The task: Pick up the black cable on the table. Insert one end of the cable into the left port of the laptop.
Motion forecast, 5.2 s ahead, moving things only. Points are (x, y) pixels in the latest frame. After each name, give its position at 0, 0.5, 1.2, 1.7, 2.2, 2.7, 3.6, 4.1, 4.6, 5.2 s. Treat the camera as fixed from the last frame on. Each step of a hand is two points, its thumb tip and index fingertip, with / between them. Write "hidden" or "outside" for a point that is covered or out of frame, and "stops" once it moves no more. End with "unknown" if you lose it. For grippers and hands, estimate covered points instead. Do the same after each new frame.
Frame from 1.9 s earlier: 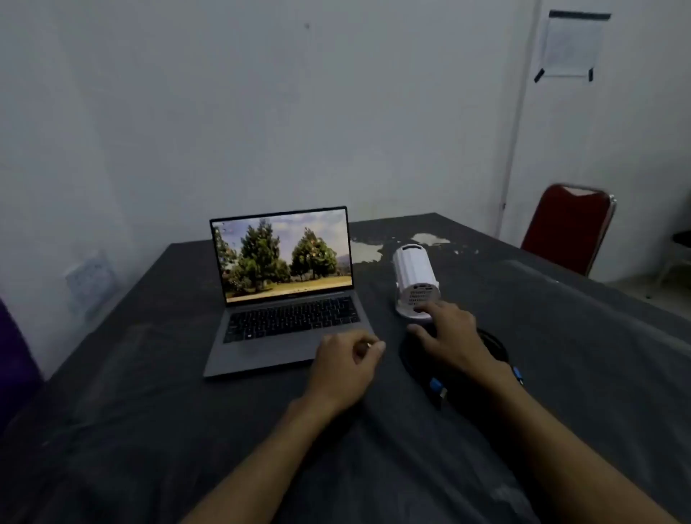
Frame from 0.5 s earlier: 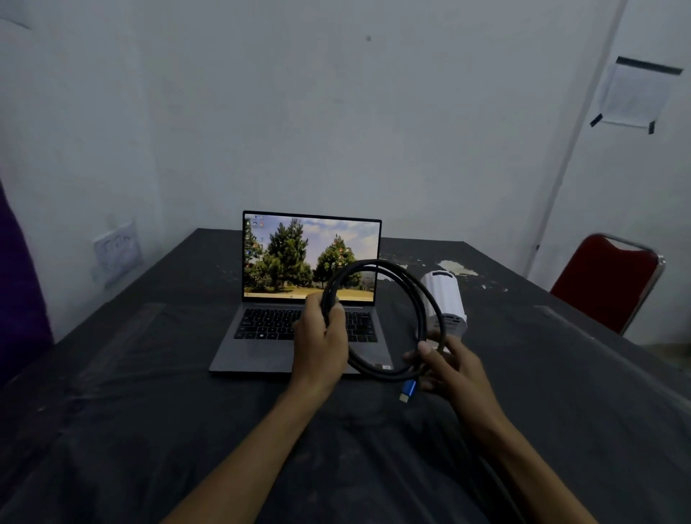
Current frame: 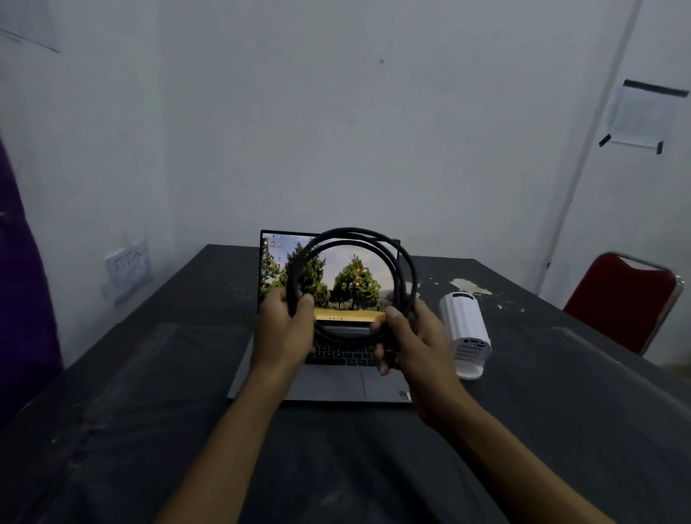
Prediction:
black cable with blue connectors: (352, 234) (217, 262) (156, 314) (184, 307) (195, 303) (182, 313) (206, 302) stops
left hand: (307, 292)/(308, 296) (191, 332)/(195, 337) (174, 344)/(176, 345) (171, 354)/(167, 350) (189, 329)/(170, 299) (203, 341)/(207, 328) (230, 327)/(226, 311) (232, 342)/(241, 326) (239, 338)/(241, 330) (236, 344)/(242, 335)
right hand: (390, 309)/(384, 306) (261, 298)/(252, 300) (189, 328)/(192, 327) (229, 302)/(223, 301) (216, 333)/(214, 323) (228, 340)/(228, 318) (392, 364)/(399, 351) (392, 368)/(398, 355) (393, 365)/(399, 354) (392, 363)/(399, 354)

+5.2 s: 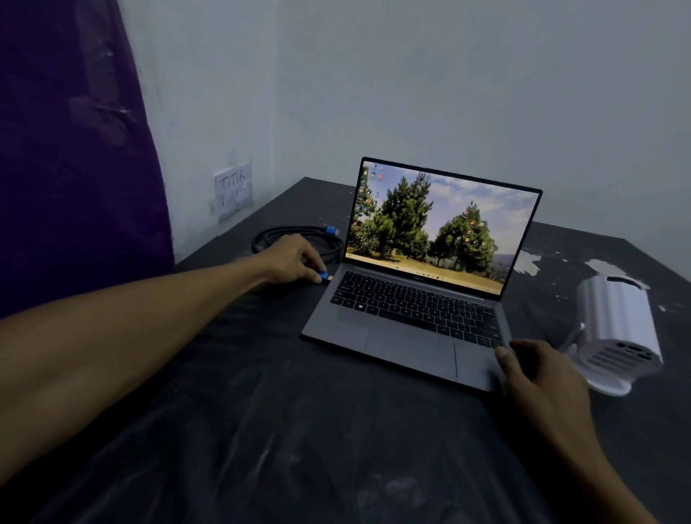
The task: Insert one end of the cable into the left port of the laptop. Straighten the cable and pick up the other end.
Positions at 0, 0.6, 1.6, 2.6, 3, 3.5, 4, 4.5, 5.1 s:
black cable with blue connectors: (294, 232) (295, 232) (292, 233) (327, 241) (284, 222) (265, 174) (266, 133) (253, 104) (263, 108)
left hand: (318, 281)/(325, 273) (318, 280)/(324, 273) (323, 279)/(330, 271) (326, 265)/(314, 250) (311, 245)/(313, 236) (258, 150)/(268, 157) (236, 94)/(241, 95) (235, 90)/(238, 95) (232, 137)/(240, 138)
right hand: (499, 347)/(510, 339) (498, 349)/(508, 343) (496, 349)/(500, 353) (497, 353)/(499, 361) (499, 354)/(501, 361) (495, 361)/(500, 361) (326, 257)/(360, 210) (290, 144)/(287, 168) (417, 81)/(409, 85)

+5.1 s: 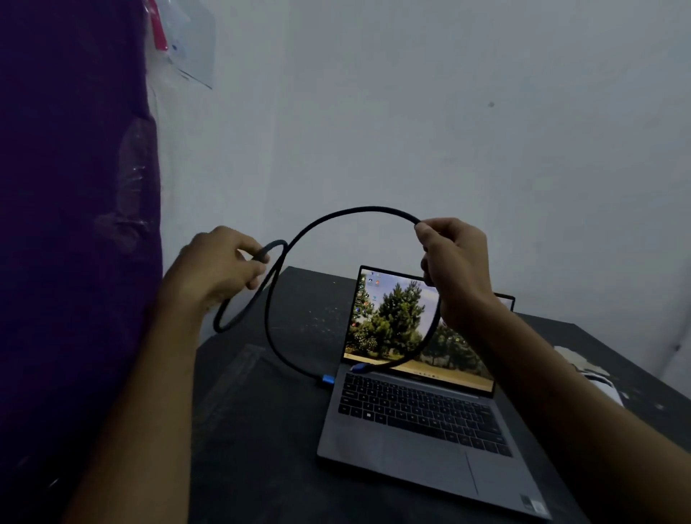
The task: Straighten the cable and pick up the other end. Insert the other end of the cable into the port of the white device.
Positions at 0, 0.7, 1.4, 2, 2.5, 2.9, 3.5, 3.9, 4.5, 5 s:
black cable with blue connectors: (294, 240) (356, 217) (390, 215) (441, 274) (463, 220) (424, 273) (507, 232) (563, 320) (537, 375) (555, 405)
left hand: (261, 261)/(268, 261) (283, 254)/(286, 204) (296, 261)/(285, 221) (352, 297)/(360, 282) (360, 261)/(353, 253) (399, 225)/(386, 232) (445, 253)/(419, 262) (523, 285)/(517, 284) outside outside
right hand: (423, 226)/(416, 227) (526, 218)/(519, 212) (528, 302)/(531, 306) (632, 217)/(619, 224) outside/(683, 200) (636, 300)/(634, 308) outside outside outside outside

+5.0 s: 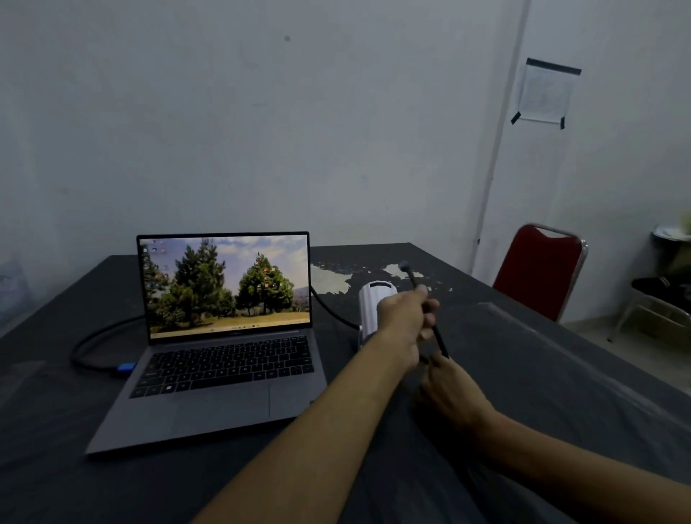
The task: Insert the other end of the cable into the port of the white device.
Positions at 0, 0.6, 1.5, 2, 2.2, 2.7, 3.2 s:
left hand: (424, 291)/(430, 296) (368, 324)/(378, 329) (390, 374)/(392, 393) (383, 361)/(393, 305) (384, 366)/(393, 309) stops
right hand: (435, 388)/(436, 388) (415, 376)/(422, 383) (379, 353)/(374, 369) (387, 344)/(383, 355) (385, 345)/(382, 354) (389, 341)/(385, 350) (396, 338)/(389, 347)

